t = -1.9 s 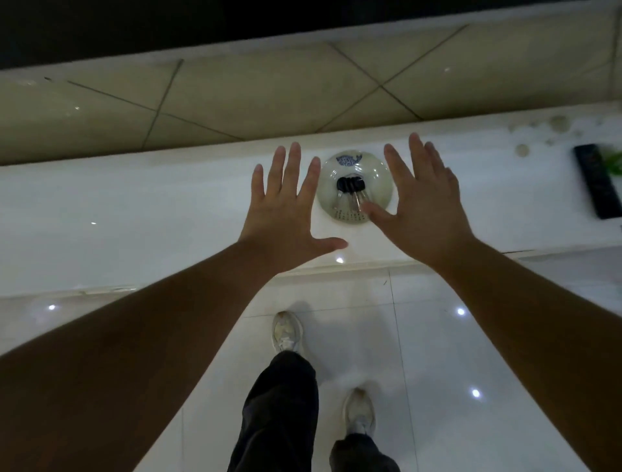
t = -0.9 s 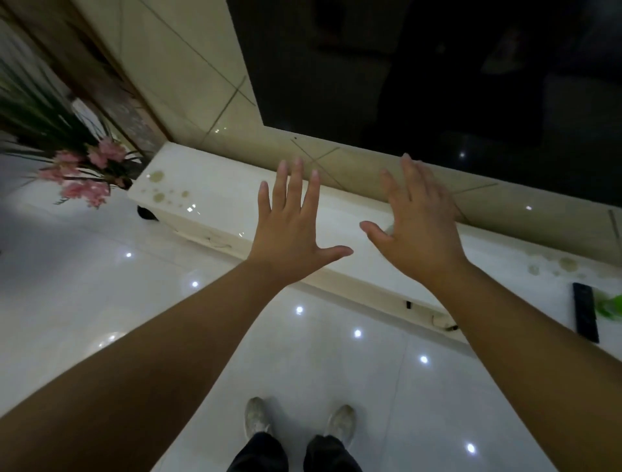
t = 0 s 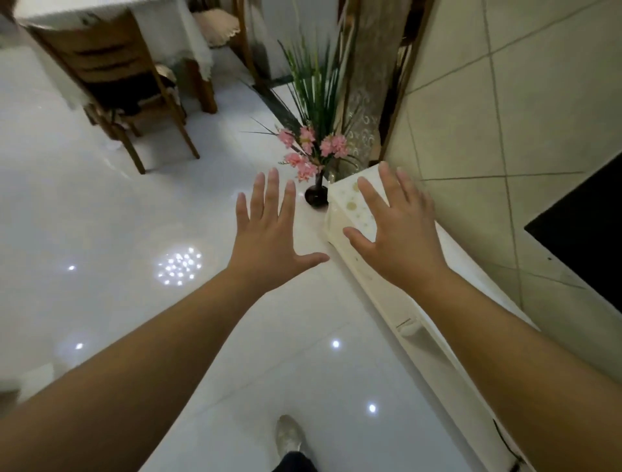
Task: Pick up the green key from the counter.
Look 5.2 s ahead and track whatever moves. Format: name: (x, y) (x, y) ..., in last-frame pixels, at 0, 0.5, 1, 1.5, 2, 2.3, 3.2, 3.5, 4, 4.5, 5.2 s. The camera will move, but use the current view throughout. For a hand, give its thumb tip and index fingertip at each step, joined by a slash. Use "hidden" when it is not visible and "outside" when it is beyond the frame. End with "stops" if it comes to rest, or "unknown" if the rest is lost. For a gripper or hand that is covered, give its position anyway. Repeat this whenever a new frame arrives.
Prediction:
left hand: (329, 251)/(288, 181) (125, 166)/(29, 96) outside outside outside outside outside outside outside outside outside
right hand: (348, 226)/(363, 175) (118, 125)/(111, 62) outside outside outside outside outside outside outside outside outside

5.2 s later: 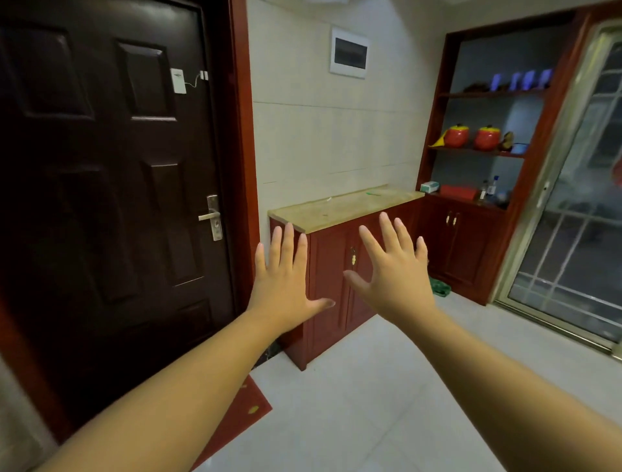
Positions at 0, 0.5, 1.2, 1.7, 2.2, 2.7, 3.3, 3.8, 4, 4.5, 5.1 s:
brass key with green tag: (373, 195) (373, 195) (373, 195) (373, 195) (373, 195) (373, 195) (373, 195) (373, 195) (370, 193) (372, 191) (370, 180)
left hand: (336, 296)/(297, 231) (353, 234)/(329, 194) (362, 203)/(349, 177) (372, 203)/(363, 181) (388, 193)/(379, 176) (385, 185)/(375, 176) (375, 186)/(365, 180) (373, 189)/(362, 184) (374, 189)/(363, 183) (372, 186)/(360, 182) (370, 186)/(356, 179)
right hand: (345, 270)/(363, 226) (361, 215)/(372, 190) (364, 190)/(374, 174) (374, 191)/(383, 178) (394, 184)/(402, 173) (390, 182)/(396, 174) (377, 186)/(379, 181) (374, 193)/(374, 194) (374, 193)/(373, 195) (373, 191)/(373, 190) (370, 180)/(367, 179)

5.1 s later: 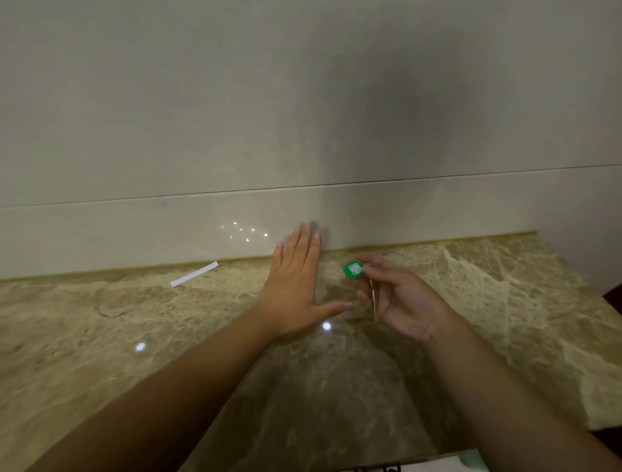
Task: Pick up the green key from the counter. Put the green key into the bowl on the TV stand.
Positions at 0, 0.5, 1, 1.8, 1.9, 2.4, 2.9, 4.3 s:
brass key with green tag: (361, 275) (323, 302) (298, 355) outside hidden hidden hidden hidden
left hand: (350, 300)/(315, 232) (299, 328)/(263, 255) (264, 397)/(195, 320) unknown
right hand: (361, 271)/(356, 259) (346, 253)/(303, 258) (307, 284)/(250, 311) unknown

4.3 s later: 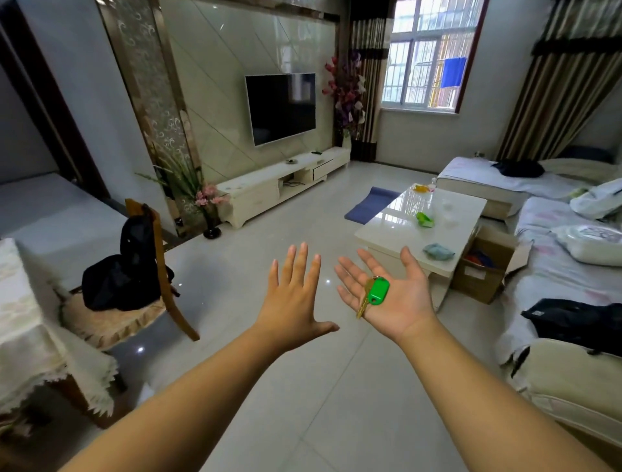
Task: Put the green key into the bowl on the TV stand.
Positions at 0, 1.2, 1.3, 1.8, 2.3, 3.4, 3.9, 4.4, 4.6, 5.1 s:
brass key with green tag: (375, 293) (328, 156) (324, 153) (323, 143) (319, 131) (310, 121) (314, 119) (308, 117) stops
left hand: (339, 322)/(317, 251) (309, 170)/(297, 139) (305, 169)/(294, 139) (305, 159)/(297, 133) (306, 144)/(299, 122) (299, 132)/(295, 117) (303, 128)/(300, 115) (300, 126)/(297, 114) stops
right hand: (397, 248)/(356, 252) (335, 134)/(320, 143) (331, 132)/(317, 141) (328, 128)/(316, 134) (324, 118)/(314, 123) (313, 111)/(306, 115) (316, 110)/(310, 114) (310, 109)/(304, 113) stops

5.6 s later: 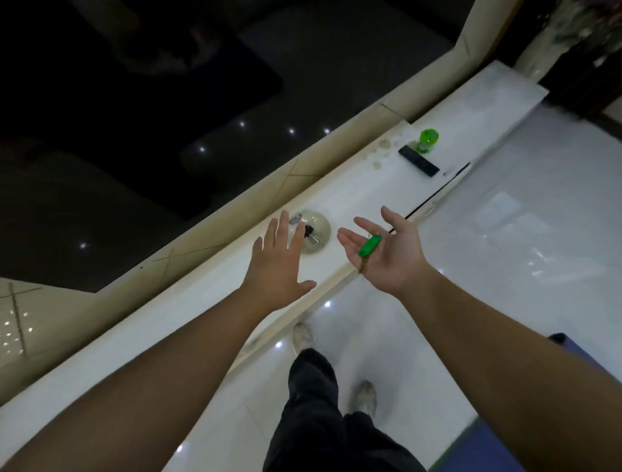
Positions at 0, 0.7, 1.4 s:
brass key with green tag: (368, 249) (326, 233) (315, 230)
left hand: (317, 279)/(299, 217) (317, 257)/(300, 226) (319, 255)/(302, 229)
right hand: (378, 208)/(352, 221) (325, 225)/(324, 223) (313, 212)/(308, 216)

